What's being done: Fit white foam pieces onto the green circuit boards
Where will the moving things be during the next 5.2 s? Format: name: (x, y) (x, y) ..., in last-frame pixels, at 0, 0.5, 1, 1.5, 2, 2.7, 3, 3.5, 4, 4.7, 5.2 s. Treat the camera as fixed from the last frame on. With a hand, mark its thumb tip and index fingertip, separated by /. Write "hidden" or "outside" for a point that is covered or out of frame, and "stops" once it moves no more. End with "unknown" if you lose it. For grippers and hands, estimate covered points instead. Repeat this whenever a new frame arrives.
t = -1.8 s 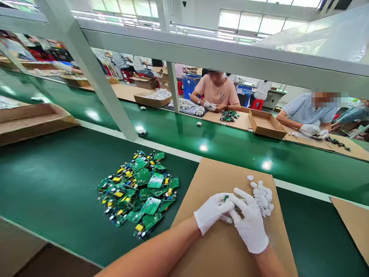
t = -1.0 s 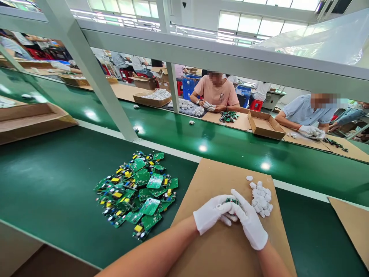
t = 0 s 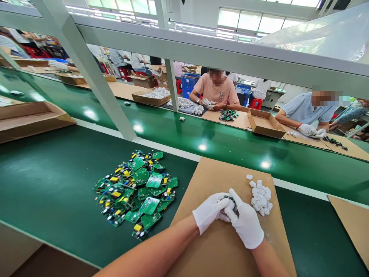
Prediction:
green circuit board: (232, 202) (234, 201) (231, 200) (229, 202) (230, 203) (230, 201) (228, 199) (227, 200) (221, 197) (217, 160) (206, 149)
left hand: (235, 201)/(231, 208) (235, 202)/(239, 206) (237, 210)/(243, 206) (238, 211)/(241, 201) (238, 213)/(241, 201) (237, 200)/(238, 204) (237, 202)/(238, 206) (233, 198)/(239, 199) (235, 203)/(237, 201) (239, 169)/(233, 161) (246, 179)/(249, 168)
right hand: (228, 206)/(229, 192) (233, 202)/(231, 188) (234, 201)/(231, 188) (236, 199)/(226, 193) (233, 201)/(226, 195) (229, 207)/(226, 193) (234, 199)/(226, 196) (234, 200)/(227, 193) (231, 205)/(225, 200) (237, 195)/(233, 185) (230, 204)/(225, 193)

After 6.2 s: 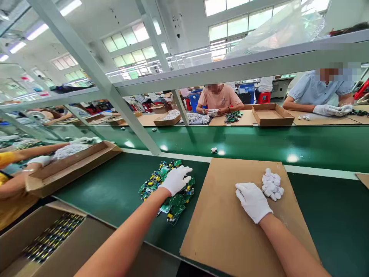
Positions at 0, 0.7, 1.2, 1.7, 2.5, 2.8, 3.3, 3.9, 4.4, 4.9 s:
green circuit board: hidden (188, 174) (211, 168) (222, 181) (216, 177) (218, 179) (218, 176) (220, 173) (223, 174) (231, 180)
left hand: (190, 177)/(193, 171) (191, 180)/(192, 178) (210, 164)/(211, 164) (221, 173)/(227, 175) (212, 168)/(220, 169) (214, 168)/(221, 171) (214, 169)/(221, 171) (218, 170)/(221, 168) (221, 172)/(223, 170) (231, 180)/(234, 177)
right hand: (238, 192)/(235, 187) (234, 203)/(230, 187) (246, 188)/(244, 184) unknown

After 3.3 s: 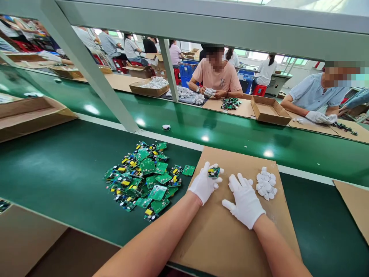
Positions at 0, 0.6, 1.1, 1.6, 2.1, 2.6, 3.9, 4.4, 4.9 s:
green circuit board: (214, 172) (218, 169) (221, 170) (230, 178) (231, 180) (231, 181) (234, 187) (233, 194) (236, 194)
white foam piece: hidden hidden hidden (237, 183) (236, 184) (236, 184) (234, 190) hidden hidden
left hand: (211, 163)/(218, 166) (217, 166)/(219, 163) (219, 168)/(221, 165) (231, 180)/(232, 174) (233, 183)/(234, 175) (235, 184)/(237, 182) (237, 185)/(238, 190) (234, 187)/(238, 188) (238, 191)/(242, 189)
right hand: (221, 209)/(225, 182) (222, 208)/(224, 183) (235, 186)/(232, 177) (241, 186)/(240, 180) (240, 188)/(238, 183) (237, 189)/(237, 178) (233, 191)/(231, 180) (236, 188)/(232, 178) (237, 187)/(233, 178)

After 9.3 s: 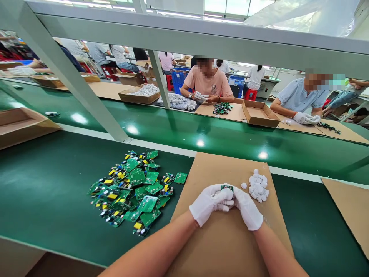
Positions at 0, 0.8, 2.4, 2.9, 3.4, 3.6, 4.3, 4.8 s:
green circuit board: (227, 189) (228, 188) (213, 151) (194, 150) stops
green circuit board: (180, 178) (180, 178) hidden (181, 183) (219, 179) (214, 180) (211, 182) (218, 186)
white foam piece: (227, 194) (228, 192) hidden (192, 150) stops
left hand: (232, 192)/(234, 193) (229, 190)/(233, 188) (207, 154)/(206, 148) (182, 187)/(187, 175) (211, 169)/(220, 168) (207, 170)/(215, 169) (209, 172)/(217, 174) (220, 183)/(225, 183)

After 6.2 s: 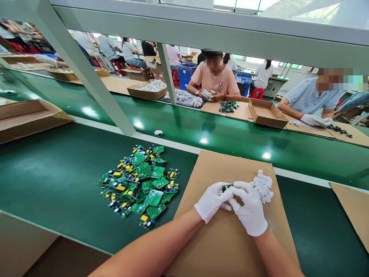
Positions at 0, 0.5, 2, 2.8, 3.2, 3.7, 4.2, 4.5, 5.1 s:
green circuit board: (227, 189) (231, 190) (229, 192) (233, 189) (231, 191) (233, 192) (234, 193) (233, 191) (232, 187)
right hand: (235, 196)/(228, 192) (233, 195)/(235, 180) (233, 196)/(230, 187) (235, 190)/(229, 181) (235, 191)/(228, 183) (229, 194)/(226, 183) (229, 199)/(227, 183) (235, 192)/(228, 184) (238, 191)/(237, 177)

